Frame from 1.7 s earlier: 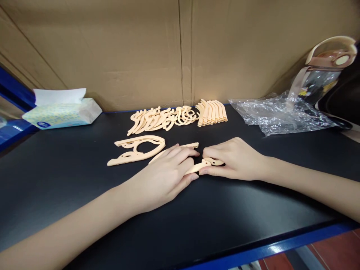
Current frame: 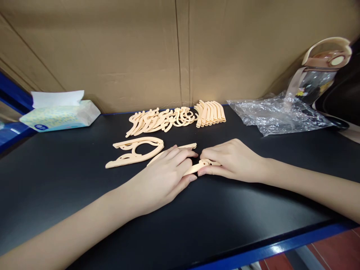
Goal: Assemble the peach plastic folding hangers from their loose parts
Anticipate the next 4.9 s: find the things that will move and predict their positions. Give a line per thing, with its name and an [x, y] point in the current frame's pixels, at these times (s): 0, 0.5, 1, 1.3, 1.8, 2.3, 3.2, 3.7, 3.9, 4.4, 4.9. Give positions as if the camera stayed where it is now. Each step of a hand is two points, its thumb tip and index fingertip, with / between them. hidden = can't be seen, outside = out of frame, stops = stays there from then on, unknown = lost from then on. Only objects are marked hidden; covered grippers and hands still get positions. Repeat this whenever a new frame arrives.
right hand: [199, 172]/[208, 166] [198, 172]/[210, 165] [198, 172]/[211, 165] stops

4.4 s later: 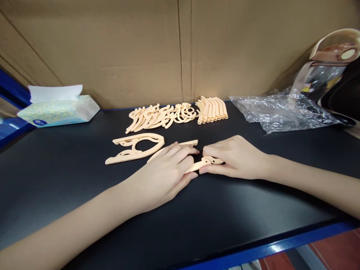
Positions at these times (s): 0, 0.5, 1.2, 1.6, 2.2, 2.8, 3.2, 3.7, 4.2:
curved peach plastic hanger arm: [217, 160] [216, 160] [218, 156] [217, 156] [215, 160] [215, 161] [218, 158] [214, 148] [207, 143]
left hand: [195, 173]/[198, 167] [195, 172]/[198, 166] [195, 173]/[197, 167] [195, 172]/[201, 164] [194, 172]/[196, 168] [193, 171]/[198, 166] [194, 171]/[200, 164] [195, 169]/[196, 168] [197, 172]/[199, 159]
right hand: [200, 170]/[213, 164] [200, 170]/[215, 163] [202, 171]/[216, 159] [203, 170]/[209, 160] [202, 166]/[213, 165] [202, 165]/[214, 160] [202, 165]/[214, 160] [208, 148]/[207, 144] [213, 145]/[201, 150]

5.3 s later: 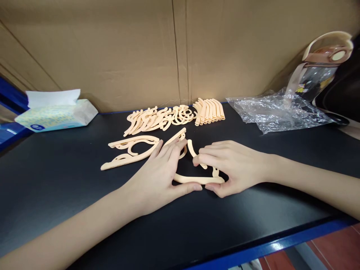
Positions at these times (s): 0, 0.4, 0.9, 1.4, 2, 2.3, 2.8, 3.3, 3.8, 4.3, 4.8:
peach plastic folding hanger: [184, 165] [185, 164] [184, 163] [184, 163] [184, 163] [184, 163] [184, 162] [184, 160] [185, 158] stops
left hand: [203, 187]/[190, 145] [201, 184]/[191, 146] [201, 182]/[192, 148] [202, 183]/[194, 153] [201, 183]/[193, 155] [201, 183]/[194, 154] [199, 182]/[193, 154] [196, 179]/[194, 153] [194, 174]/[194, 155] [194, 173]/[196, 154] [194, 173]/[195, 151]
right hand: [209, 182]/[197, 170] [210, 179]/[195, 170] [210, 177]/[193, 169] [204, 181]/[194, 169] [202, 182]/[194, 168] [202, 183]/[194, 169] [203, 178]/[194, 170] [204, 173]/[203, 174] [202, 169]/[204, 167] [201, 167]/[201, 165] [201, 166]/[200, 163]

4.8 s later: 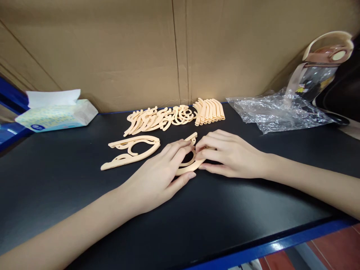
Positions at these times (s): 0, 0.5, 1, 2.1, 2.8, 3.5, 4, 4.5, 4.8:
left hand: [194, 173]/[195, 151] [172, 158]/[192, 147] [170, 157]/[192, 152] [175, 162]/[194, 155] [177, 162]/[194, 157] stops
right hand: [201, 165]/[200, 163] [201, 164]/[198, 161] [202, 161]/[199, 160] [206, 156]/[201, 160] [204, 158]/[196, 160] stops

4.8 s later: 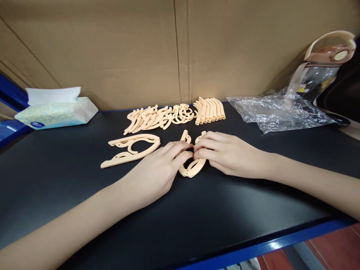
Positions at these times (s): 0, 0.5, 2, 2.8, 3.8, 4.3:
peach plastic folding hanger: [192, 154] [192, 154] [198, 156] [202, 164] [204, 169] [202, 168]
left hand: [176, 161]/[194, 157] [176, 161]/[193, 158] [182, 162]/[195, 152] [195, 179]/[198, 148] [199, 185]/[197, 147] [199, 185]/[196, 153]
right hand: [204, 157]/[196, 159] [204, 158]/[195, 160] [199, 164]/[197, 153] [202, 151]/[195, 152] [202, 161]/[203, 160] [201, 158]/[198, 159]

